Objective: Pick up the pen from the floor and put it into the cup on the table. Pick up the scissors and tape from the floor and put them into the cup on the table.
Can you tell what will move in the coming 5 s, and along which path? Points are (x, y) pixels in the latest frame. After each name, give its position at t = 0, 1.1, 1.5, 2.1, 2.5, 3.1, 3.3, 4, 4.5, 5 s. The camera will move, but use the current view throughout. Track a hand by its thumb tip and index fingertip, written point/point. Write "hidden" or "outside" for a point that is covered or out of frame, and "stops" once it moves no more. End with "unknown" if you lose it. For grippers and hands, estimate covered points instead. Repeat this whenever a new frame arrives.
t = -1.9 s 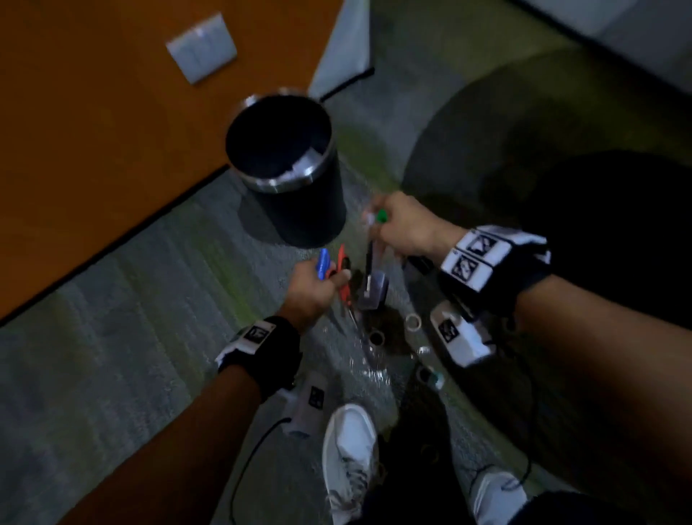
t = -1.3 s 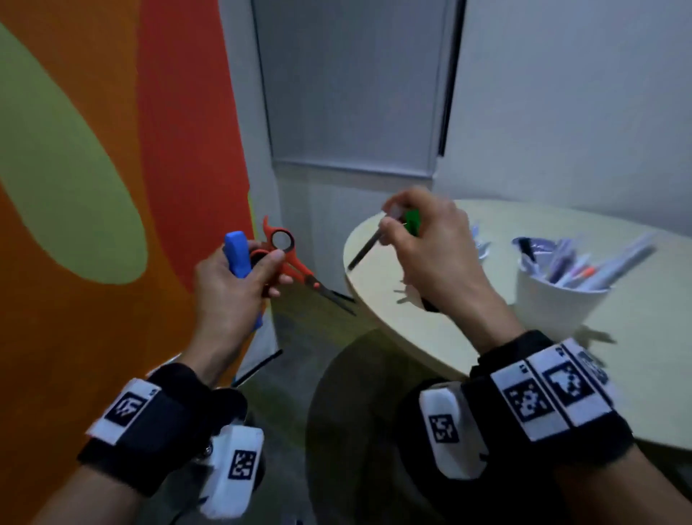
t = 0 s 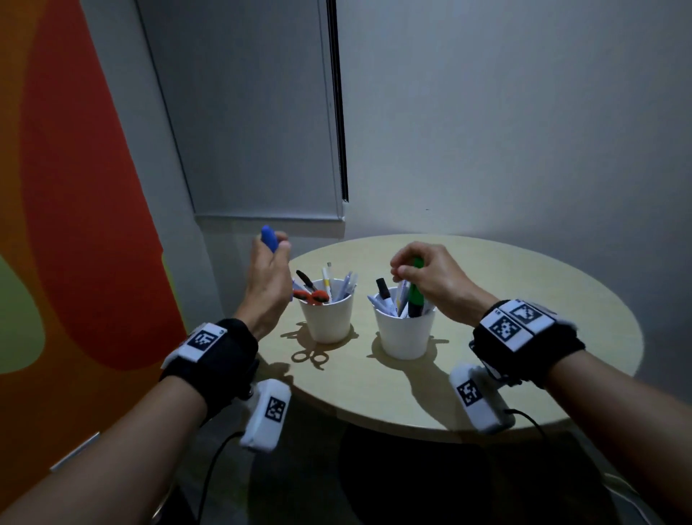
blue marker: (270, 242) (387, 304) stops
left hand: (282, 242)/(286, 239) (317, 264)/(327, 256) (191, 412)/(204, 410) outside outside outside outside outside outside outside
right hand: (402, 270)/(394, 268) (339, 265)/(340, 271) (200, 426)/(206, 432) outside outside outside outside outside outside outside

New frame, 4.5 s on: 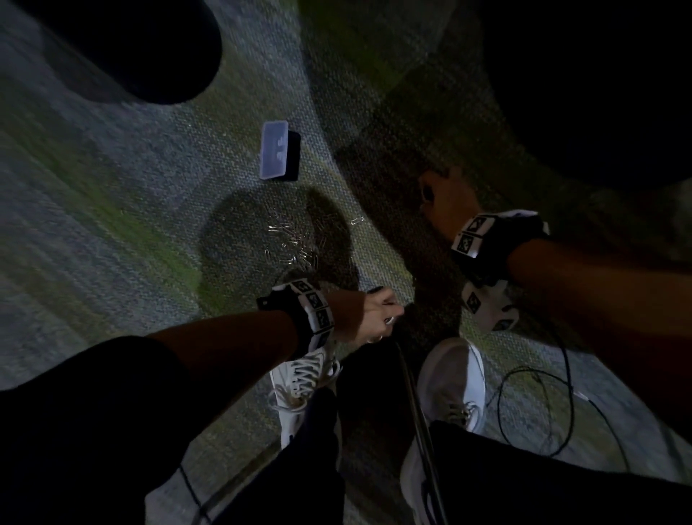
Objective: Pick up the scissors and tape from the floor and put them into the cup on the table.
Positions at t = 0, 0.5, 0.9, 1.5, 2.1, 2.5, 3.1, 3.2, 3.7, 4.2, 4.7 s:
small tape roll: (427, 193) (408, 148) hidden hidden hidden hidden hidden hidden hidden hidden hidden
small mint tape roll: (387, 322) (342, 185) hidden hidden hidden hidden hidden hidden hidden hidden hidden
left hand: (365, 336)/(360, 328) (339, 206)/(347, 177) unknown
right hand: (428, 199)/(426, 186) (399, 162)/(405, 168) unknown

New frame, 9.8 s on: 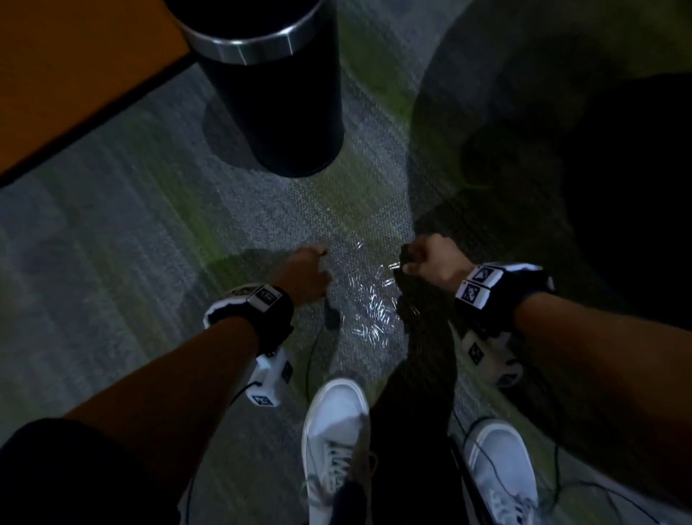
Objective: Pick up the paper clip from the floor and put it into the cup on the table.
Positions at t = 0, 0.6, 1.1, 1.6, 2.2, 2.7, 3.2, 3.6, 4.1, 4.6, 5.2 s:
bunch of silver paper clips: (387, 281) (387, 281) (387, 281) (387, 281) (387, 281) (365, 300) (378, 308) (378, 308) (378, 308) (363, 299) (373, 301)
left hand: (328, 276)/(327, 259) (362, 322)/(372, 306) (322, 290)/(314, 271) (326, 299)/(326, 280) (330, 316)/(333, 299) (354, 331)/(355, 327) (375, 337)/(374, 294) (395, 364)/(412, 360) (350, 299)/(349, 271) (348, 343)/(352, 286) (354, 329)/(355, 323)
right hand: (406, 272)/(412, 261) (397, 328)/(378, 296) (455, 307)/(467, 281) (450, 300)/(453, 282) (409, 328)/(419, 297) (392, 319)/(388, 309) (400, 346)/(416, 330) (434, 309)/(450, 316) (388, 333)/(393, 295) (370, 337)/(379, 281) (371, 331)/(365, 322)

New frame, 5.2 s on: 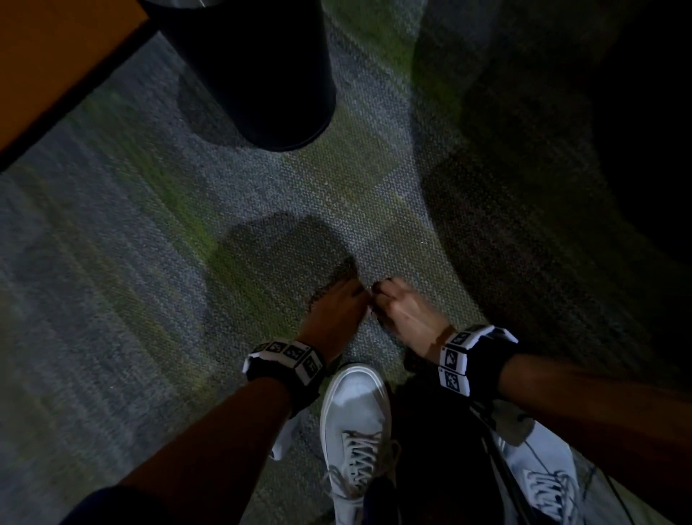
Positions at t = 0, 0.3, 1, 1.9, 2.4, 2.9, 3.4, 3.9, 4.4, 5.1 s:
bunch of silver paper clips: (368, 298) (373, 294) (382, 146) hidden hidden hidden hidden hidden hidden hidden
left hand: (365, 313)/(366, 308) (362, 302)/(365, 304) (405, 148)/(408, 139) unknown
right hand: (384, 314)/(377, 305) (395, 295)/(383, 297) (473, 180)/(476, 163) unknown

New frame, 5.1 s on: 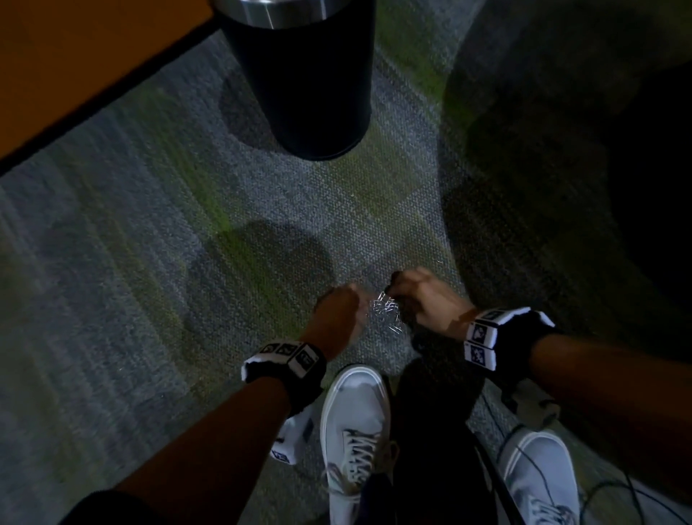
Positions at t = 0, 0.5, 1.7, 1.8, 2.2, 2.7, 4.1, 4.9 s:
small bunch of silver paper clips: (387, 310) (385, 311) (387, 313) (389, 313) (387, 313) (377, 303) (368, 312) (378, 234)
few silver paper clips: hidden hidden hidden hidden hidden (389, 317) hidden (442, 257)
left hand: (362, 301)/(365, 317) (373, 305)/(372, 318) (381, 340)/(378, 308) (385, 348)/(381, 302) (384, 324)/(382, 313) (372, 305)/(374, 303) (365, 323)/(366, 327) (376, 235)/(381, 234)
right hand: (413, 307)/(389, 292) (400, 330)/(392, 303) (406, 321)/(403, 297) (413, 328)/(410, 294) (395, 318)/(389, 313) (396, 328)/(390, 295) (385, 327)/(380, 324) (444, 250)/(441, 243)

